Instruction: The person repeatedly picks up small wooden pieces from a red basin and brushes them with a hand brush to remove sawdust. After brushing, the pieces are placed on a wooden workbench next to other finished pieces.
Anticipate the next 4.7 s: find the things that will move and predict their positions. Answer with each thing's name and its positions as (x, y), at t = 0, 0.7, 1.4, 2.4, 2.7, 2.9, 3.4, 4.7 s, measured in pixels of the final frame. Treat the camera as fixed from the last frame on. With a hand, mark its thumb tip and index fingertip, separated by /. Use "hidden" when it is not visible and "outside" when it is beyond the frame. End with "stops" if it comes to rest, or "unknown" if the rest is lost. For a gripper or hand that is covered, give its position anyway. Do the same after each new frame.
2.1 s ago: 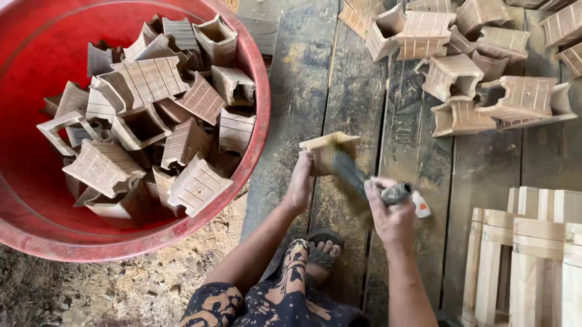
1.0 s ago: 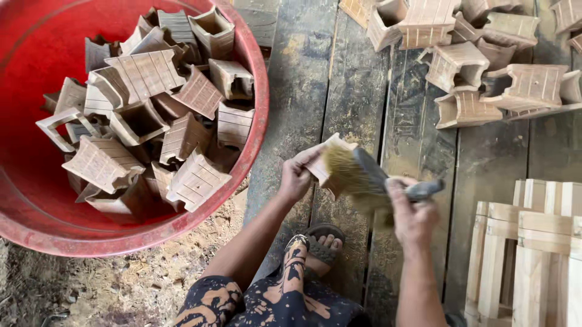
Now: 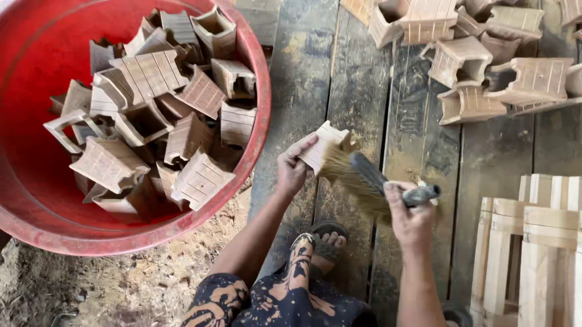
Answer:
small hollow grooved wooden piece: (326, 149) (315, 161) (320, 154) (331, 153) (341, 176) (344, 174) (327, 168) (325, 175)
dark-handled hand brush with straw bristles: (370, 180) (400, 190) (390, 192) (370, 180) (418, 177) (409, 184) (371, 183) (385, 190)
left hand: (308, 158)/(317, 137) (317, 149)/(312, 158) (301, 148)/(311, 149) (337, 180)/(332, 149) (328, 194)/(335, 183) (330, 197)/(333, 191) (312, 155)/(331, 144) (307, 149)/(329, 142)
right hand: (383, 185)/(386, 187) (411, 193)/(415, 194) (394, 201)/(403, 198) (379, 192)/(385, 186) (444, 195)/(441, 188) (419, 185)/(420, 185) (363, 199)/(372, 191) (388, 191)/(392, 189)

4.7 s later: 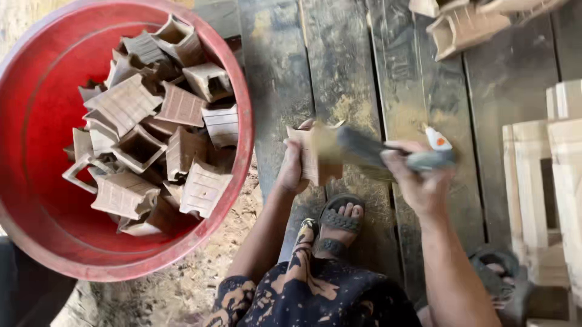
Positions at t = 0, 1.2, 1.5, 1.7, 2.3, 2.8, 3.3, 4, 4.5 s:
small hollow grooved wooden piece: (315, 154) (315, 153) (310, 154) (308, 152) (311, 133) (313, 142) (307, 146) (303, 143) (306, 148)
dark-handled hand brush with straw bristles: (373, 153) (404, 149) (388, 151) (398, 148) (365, 151) (371, 143) (398, 138) (392, 140) (376, 139)
left hand: (287, 135)/(311, 119) (292, 146)/(315, 120) (291, 150)/(312, 119) (285, 150)/(305, 122) (303, 139)/(297, 121) (322, 152)/(301, 115) (291, 135)/(306, 127) (284, 136)/(303, 123) (285, 132)/(309, 120)
right hand: (376, 153)/(381, 150) (437, 157)/(434, 151) (416, 152)/(414, 143) (425, 156)/(425, 152) (378, 157)/(382, 153) (385, 145)/(387, 142) (423, 138)/(423, 141) (419, 147)/(420, 135) (400, 135)/(404, 137)

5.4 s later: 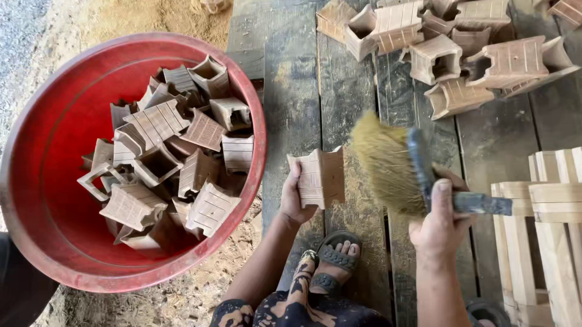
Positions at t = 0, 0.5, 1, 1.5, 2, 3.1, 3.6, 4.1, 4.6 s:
small hollow grooved wooden piece: (318, 178) (314, 180) (329, 181) (314, 180) (324, 175) (334, 181) (338, 183) (342, 179) (328, 188)
dark-handled hand brush with straw bristles: (415, 171) (405, 170) (372, 185) (407, 167) (345, 200) (375, 188) (391, 178) (371, 194) (446, 178)
left hand: (297, 164)/(319, 158) (293, 168)/(315, 166) (305, 165)/(311, 156) (298, 169)/(314, 162) (300, 164)/(328, 165) (334, 202)/(340, 165) (334, 209)/(337, 161) (348, 196)/(338, 161) (324, 199)/(323, 166)
right hand: (387, 181)/(391, 179) (428, 179)/(423, 178) (378, 196)/(381, 191) (410, 171)/(415, 171) (352, 213)/(362, 204) (393, 186)/(398, 185) (404, 189)/(415, 187) (387, 200)/(390, 195) (472, 182)/(476, 189)

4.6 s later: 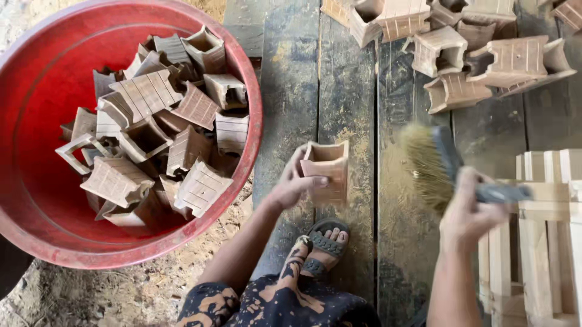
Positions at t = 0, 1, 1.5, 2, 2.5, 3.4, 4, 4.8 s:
small hollow grooved wooden piece: (326, 172) (324, 169) (324, 162) (324, 151) (321, 169) (312, 146) (325, 152) (340, 166)
dark-handled hand brush with straw bristles: (445, 167) (375, 174) (413, 172) (387, 162) (373, 179) (346, 180) (447, 149) (383, 179)
left hand: (323, 182)/(322, 149) (334, 174)/(312, 141) (327, 170)/(312, 141) (307, 152)/(330, 140) (326, 162)/(320, 150) (287, 134)/(321, 129) (329, 183)/(314, 131) (340, 178)/(343, 149)
right hand: (470, 172)/(473, 179) (394, 178)/(401, 180) (429, 189)/(435, 186) (412, 172)/(405, 166) (382, 188)/(386, 178) (365, 198)/(368, 180) (479, 160)/(472, 168) (405, 183)/(404, 182)

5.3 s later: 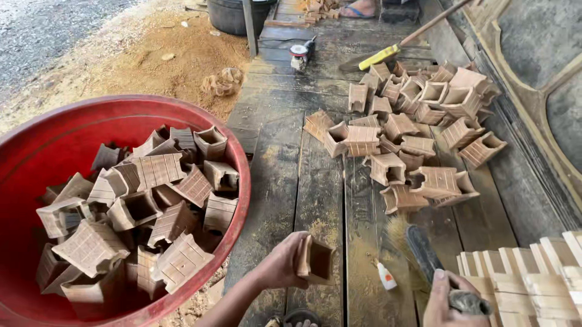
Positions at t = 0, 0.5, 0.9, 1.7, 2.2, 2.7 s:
small hollow grooved wooden piece: (314, 259) (308, 264) (298, 259) (308, 238) (302, 240) (279, 247)
dark-handled hand brush with straw bristles: (426, 261) (400, 285) (384, 287) (397, 252) (351, 268) (347, 276)
left hand: (307, 289)/(313, 238) (305, 277)/(305, 241) (300, 260)/(301, 250) (311, 254)/(297, 214) (305, 254)/(287, 222) (290, 250)/(270, 232)
right hand: (428, 274)/(430, 281) (456, 294)/(445, 302) (405, 290)/(401, 293) (400, 264)/(411, 261) (365, 282)/(367, 275) (348, 270)/(371, 237)

